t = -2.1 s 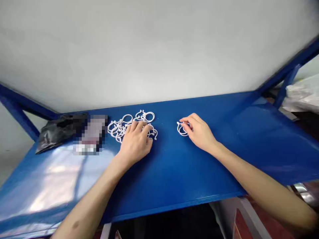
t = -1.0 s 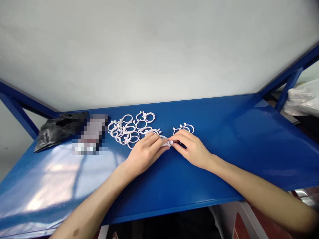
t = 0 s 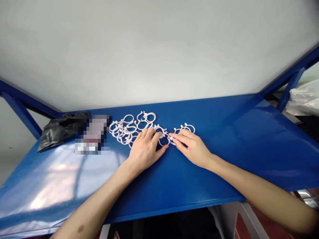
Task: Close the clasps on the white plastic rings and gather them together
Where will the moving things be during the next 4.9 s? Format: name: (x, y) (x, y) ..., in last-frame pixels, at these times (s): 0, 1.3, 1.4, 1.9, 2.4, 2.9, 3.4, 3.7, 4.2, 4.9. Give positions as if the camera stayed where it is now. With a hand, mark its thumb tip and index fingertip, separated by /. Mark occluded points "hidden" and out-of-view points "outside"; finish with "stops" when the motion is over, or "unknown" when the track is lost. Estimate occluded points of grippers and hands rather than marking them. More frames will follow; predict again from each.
white plastic clasp ring: (172, 139) (176, 141) (179, 140) (176, 144) (171, 143) (171, 147) (171, 148) (187, 129) (186, 125) (187, 125)
left hand: (166, 144)/(162, 135) (168, 143)/(160, 143) (166, 141)/(158, 141) (168, 143)/(168, 138) (171, 145)/(171, 141) (169, 147)/(172, 150) (169, 151)/(173, 154) (169, 144)/(167, 136) (163, 147)/(164, 143) (164, 139)/(159, 138)
right hand: (175, 139)/(168, 135) (176, 140)/(172, 139) (176, 139)/(174, 138) (175, 140)/(173, 141) (174, 143)/(173, 144) (175, 148)/(174, 151) (175, 148)/(172, 153) (182, 130)/(179, 132) (179, 132)/(177, 130) (168, 154)/(168, 146)

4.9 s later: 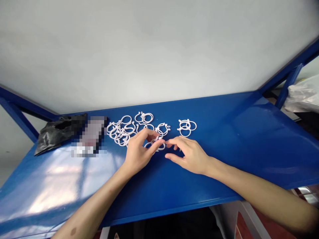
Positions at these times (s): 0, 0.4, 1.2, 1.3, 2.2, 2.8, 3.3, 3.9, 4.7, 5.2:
white plastic clasp ring: (158, 143) (163, 147) (166, 148) (166, 149) (184, 130) (184, 128) (184, 128) (184, 128) hidden hidden
white plastic clasp ring: hidden hidden hidden hidden hidden (149, 137) (167, 139) (166, 145) (184, 126) (185, 125)
left hand: (162, 139)/(157, 138) (169, 146)/(161, 144) (166, 146)/(167, 148) (166, 147)/(169, 149) (155, 135)/(157, 129) (153, 133)/(152, 136) (160, 139)/(160, 133) (164, 142)/(163, 145) (160, 140)/(160, 141) (164, 142)/(165, 142)
right hand: (166, 154)/(166, 146) (167, 151)/(168, 148) (171, 152)/(168, 153) (172, 153)/(169, 157) (179, 130)/(177, 122) (168, 148)/(166, 138) (174, 142)/(169, 134) (173, 146)/(165, 144) (178, 131)/(176, 125) (170, 145)/(167, 140)

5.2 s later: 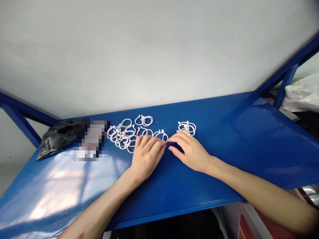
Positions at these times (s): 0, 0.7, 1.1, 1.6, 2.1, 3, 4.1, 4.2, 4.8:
white plastic clasp ring: (161, 137) (168, 144) (166, 146) (167, 148) (175, 144) hidden hidden hidden hidden
white plastic clasp ring: hidden (158, 137) (158, 137) (158, 137) (158, 137) (166, 142) (168, 151) (168, 152) (185, 128)
left hand: (164, 144)/(165, 144) (161, 141)/(159, 138) (160, 144)/(165, 146) (165, 146)/(167, 148) (167, 146)/(166, 142) (169, 149)/(169, 151) (165, 146)/(167, 150) (165, 148)/(168, 152) (151, 146)/(162, 142)
right hand: (170, 147)/(167, 142) (173, 146)/(172, 140) (172, 147)/(169, 141) (173, 148)/(168, 149) (176, 140)/(171, 140) (170, 149)/(172, 151) (173, 152)/(171, 154) (172, 153)/(171, 155) (184, 126)/(181, 127)

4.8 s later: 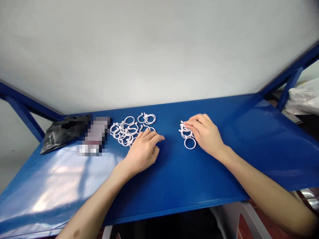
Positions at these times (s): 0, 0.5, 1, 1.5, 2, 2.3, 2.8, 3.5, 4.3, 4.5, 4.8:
white plastic clasp ring: hidden (159, 148) (170, 147) (171, 146) (171, 149) (183, 130) (183, 129) hidden hidden hidden hidden
white plastic clasp ring: hidden hidden (145, 131) (145, 131) (145, 131) (146, 130) (147, 127) (162, 134) (170, 143) stops
left hand: (154, 144)/(164, 140) (156, 141)/(158, 143) (165, 142)/(163, 146) (169, 143)/(167, 147) (168, 145)/(167, 148) (155, 132)/(151, 129) (151, 130)/(149, 133) (166, 141)/(164, 143) (170, 147)/(172, 140) (167, 141)/(168, 136) (170, 143)/(171, 143)
right hand: (187, 125)/(184, 126) (185, 130)/(181, 126) (173, 146)/(172, 142) (175, 146)/(169, 144) (175, 147)/(168, 147) (183, 128)/(177, 126) (182, 128)/(180, 124) (179, 134)/(177, 128) (175, 144)/(170, 144) (173, 147)/(173, 143) (174, 147)/(173, 146)

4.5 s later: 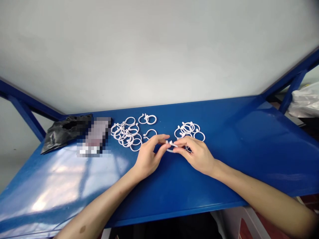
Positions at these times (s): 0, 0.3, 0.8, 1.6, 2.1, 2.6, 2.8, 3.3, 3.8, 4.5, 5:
white plastic clasp ring: (151, 134) (151, 134) (151, 134) (170, 138) (172, 140) (171, 146) (170, 147) (171, 147) (191, 124) hidden hidden
white plastic clasp ring: (152, 119) (152, 119) (152, 119) (152, 119) (152, 119) (152, 119) (152, 119) (152, 119) (152, 119) (172, 138) (175, 140)
left hand: (168, 143)/(169, 138) (171, 145)/(171, 145) (173, 151)/(176, 151) (162, 143)/(169, 143) (166, 144)/(166, 141) (168, 143)/(170, 145) (167, 143)/(170, 145) (167, 144)/(170, 143) (158, 135)/(155, 127) (168, 150)/(175, 147) (168, 147)/(170, 145)
right hand: (174, 149)/(174, 145) (174, 149)/(174, 148) (176, 153)/(173, 159) (179, 138)/(175, 132) (180, 144)/(173, 133) (177, 147)/(169, 141) (176, 149)/(169, 145) (176, 148)/(169, 145) (188, 124)/(184, 118) (176, 142)/(172, 134) (179, 139)/(174, 133)

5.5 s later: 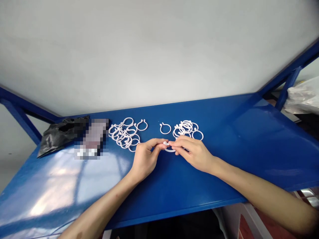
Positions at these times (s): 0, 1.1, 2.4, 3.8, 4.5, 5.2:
white plastic clasp ring: (169, 147) (188, 128) hidden hidden hidden hidden
white plastic clasp ring: (165, 129) (159, 132) (172, 143) (191, 126) hidden hidden
white plastic clasp ring: (142, 125) (142, 125) (142, 125) (148, 130) (159, 131) (171, 139)
left hand: (165, 142)/(168, 143) (161, 139)/(161, 135) (169, 142)/(172, 142) (150, 134)/(151, 134) (161, 139)/(161, 139) (169, 147)/(173, 145)
right hand: (175, 147)/(167, 146) (183, 126)/(179, 122) (176, 143)/(171, 137) (189, 128)/(186, 130) (179, 137)/(176, 133) (176, 141)/(177, 140)

